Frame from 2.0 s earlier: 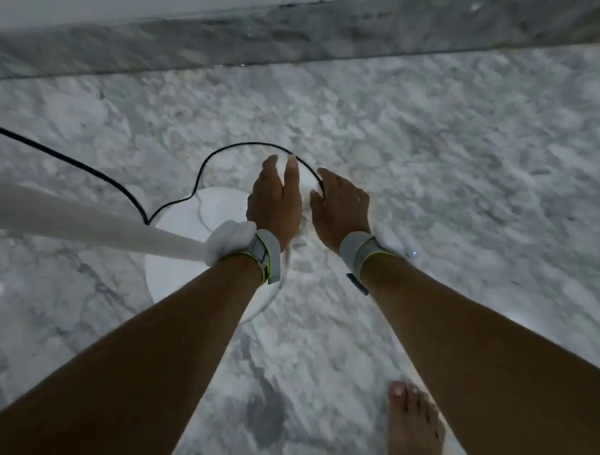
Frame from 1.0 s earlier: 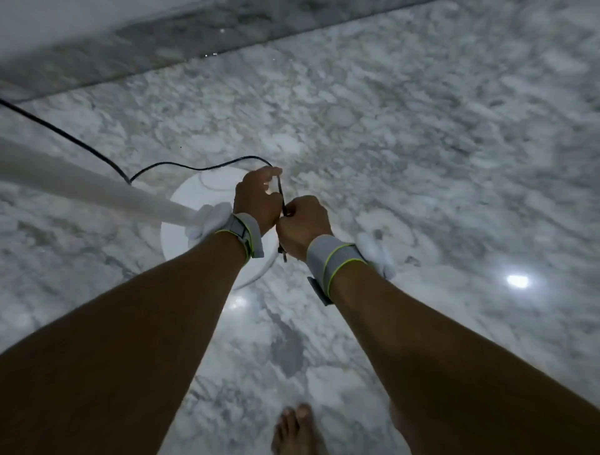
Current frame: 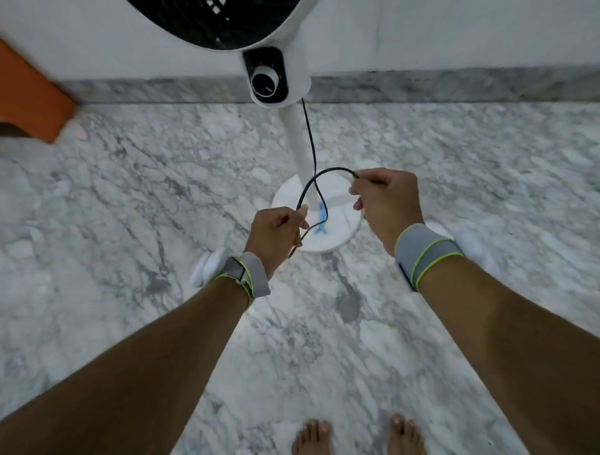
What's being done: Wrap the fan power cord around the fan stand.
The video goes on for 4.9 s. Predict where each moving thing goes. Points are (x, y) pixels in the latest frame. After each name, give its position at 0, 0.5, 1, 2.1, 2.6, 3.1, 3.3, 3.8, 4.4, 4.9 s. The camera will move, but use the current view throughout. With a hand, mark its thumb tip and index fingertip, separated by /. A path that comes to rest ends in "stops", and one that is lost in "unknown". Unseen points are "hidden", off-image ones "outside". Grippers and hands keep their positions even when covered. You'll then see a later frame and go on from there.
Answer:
black fan power cord: (314, 180) (296, 219) (272, 170) (298, 193) (295, 206) (307, 182) (307, 181) (306, 183) (320, 169) (334, 156)
left hand: (305, 206)/(306, 231) (299, 154)/(315, 171) (257, 182)/(257, 191) (298, 164)/(318, 196) (294, 154)/(288, 187) (310, 138)/(314, 161) (299, 127)/(305, 151) (325, 120)/(321, 159) (298, 172)/(310, 181) (325, 190)/(338, 159)
right hand: (356, 187)/(348, 184) (302, 218)/(301, 227) (328, 188)/(322, 185) (303, 139)/(323, 155) (307, 154)/(317, 136) (327, 153)/(334, 172) (320, 165)/(330, 183) (334, 157)/(328, 171) (341, 165)/(333, 174) (338, 181)/(331, 172)

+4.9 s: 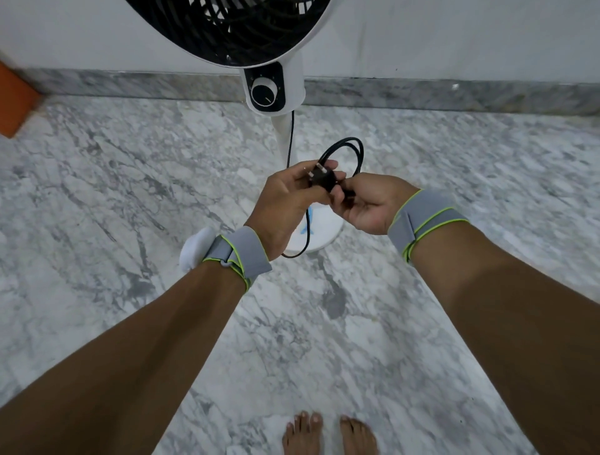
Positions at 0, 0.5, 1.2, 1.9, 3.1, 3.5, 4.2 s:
black fan power cord: (333, 167) (307, 159) (306, 164) (309, 180) (325, 160) (323, 155) (315, 158)
left hand: (324, 198)/(336, 170) (299, 120)/(309, 151) (295, 142)/(294, 149) (318, 141)/(320, 164) (306, 145)/(310, 153) (304, 143)/(318, 166) (299, 114)/(296, 149)
right hand: (335, 189)/(330, 182) (307, 156)/(302, 186) (311, 161)/(308, 119) (342, 152)/(335, 142) (345, 164)/(334, 168) (331, 176)/(320, 168) (318, 152)/(323, 150)

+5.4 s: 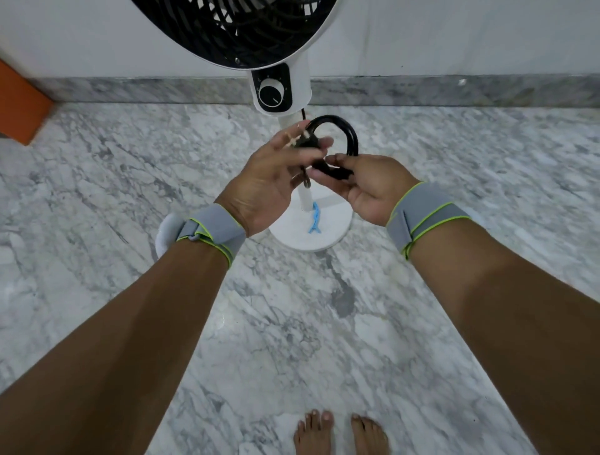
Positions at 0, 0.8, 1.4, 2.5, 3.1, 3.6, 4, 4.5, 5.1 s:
black fan power cord: (330, 148) (309, 188) (321, 159) (339, 158) (335, 133) (336, 149) (335, 145) (325, 139) (313, 144)
left hand: (314, 153)/(321, 129) (308, 118)/(320, 136) (309, 160)/(310, 157) (348, 113)/(339, 127) (328, 99)/(326, 125) (341, 109)/(334, 133) (327, 106)/(329, 128) (337, 138)/(363, 152) (303, 145)/(312, 150)
right hand: (332, 159)/(324, 156) (326, 163)/(288, 93) (336, 141)/(344, 149) (354, 137)/(354, 151) (332, 126)/(349, 143) (347, 127)/(341, 144) (340, 124)/(335, 143) (346, 135)/(341, 151) (324, 161)/(330, 164)

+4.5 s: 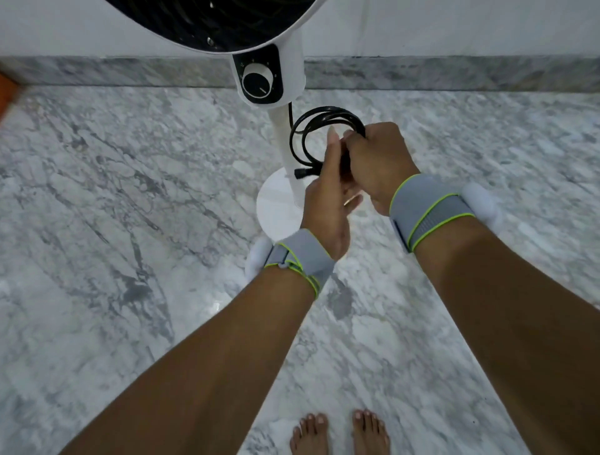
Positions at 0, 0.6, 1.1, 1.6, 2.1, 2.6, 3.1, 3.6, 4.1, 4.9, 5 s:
black fan power cord: (323, 139) (309, 145) (316, 162) (329, 158) (337, 151) (335, 145) (355, 126) (344, 130) (337, 120) (316, 134) (316, 133)
left hand: (338, 138)/(369, 155) (297, 144)/(308, 151) (313, 148)/(310, 154) (324, 139)/(311, 139) (337, 145)/(322, 139) (322, 141)/(322, 137) (347, 116)/(354, 100) (338, 121)/(348, 94) (341, 113)/(324, 98) (325, 109)/(327, 120) (327, 105)/(327, 117)
right hand: (348, 133)/(343, 153) (322, 164)/(330, 168) (322, 136)/(323, 145) (335, 160)/(335, 165) (350, 152)/(350, 155) (334, 155)/(335, 164) (343, 136)/(345, 143) (357, 127)/(356, 85) (353, 130)/(358, 126) (321, 123)/(346, 146) (312, 124)/(331, 147)

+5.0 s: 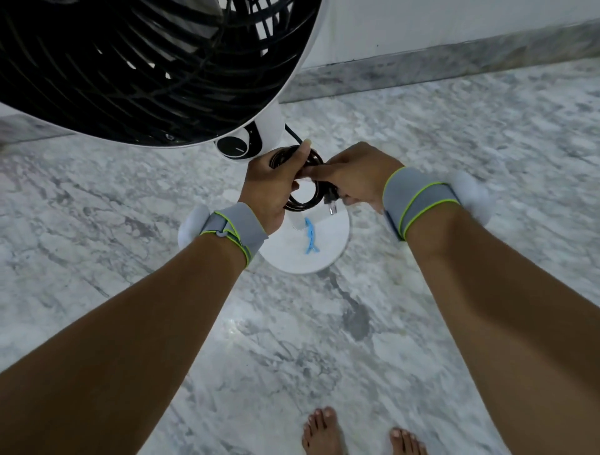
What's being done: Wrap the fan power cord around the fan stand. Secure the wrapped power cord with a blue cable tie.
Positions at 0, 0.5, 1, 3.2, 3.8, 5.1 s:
black fan power cord: (304, 178) (314, 157) (297, 164) (294, 167) (289, 173) (269, 174)
blue cable tie: (310, 235) (310, 235) (310, 235) hidden (321, 158) (321, 173)
left hand: (310, 147)/(312, 159) (314, 150)/(319, 170) (286, 173)/(300, 177) (285, 186)/(288, 178) (310, 157)/(313, 185) (247, 169)/(285, 187)
right hand: (298, 171)/(323, 190) (315, 158)/(318, 168) (296, 168)/(297, 185) (310, 245)/(310, 241) (328, 200)/(326, 187) (370, 152)/(360, 170)

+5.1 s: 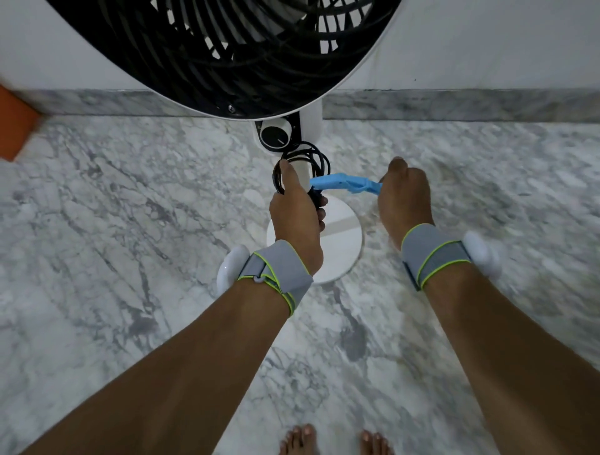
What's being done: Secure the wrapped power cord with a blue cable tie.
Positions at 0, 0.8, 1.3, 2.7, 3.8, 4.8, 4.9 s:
black fan power cord: (303, 169) (306, 173) (306, 172) (317, 171) (317, 181) (312, 178) (312, 178)
blue cable tie: (347, 183) (357, 169) (352, 167) (360, 186) (322, 178) (314, 173) (313, 172)
left hand: (284, 161)/(315, 184) (322, 171)/(324, 188) (319, 176)/(314, 187) (331, 173)/(309, 201) (308, 184)/(314, 201) (288, 169)/(323, 189) (285, 168)/(317, 192)
right hand: (401, 165)/(387, 182) (418, 142)/(396, 176) (415, 140)/(391, 173) (385, 181)/(381, 183) (365, 166)/(374, 166) (370, 155)/(349, 173) (364, 151)/(347, 173)

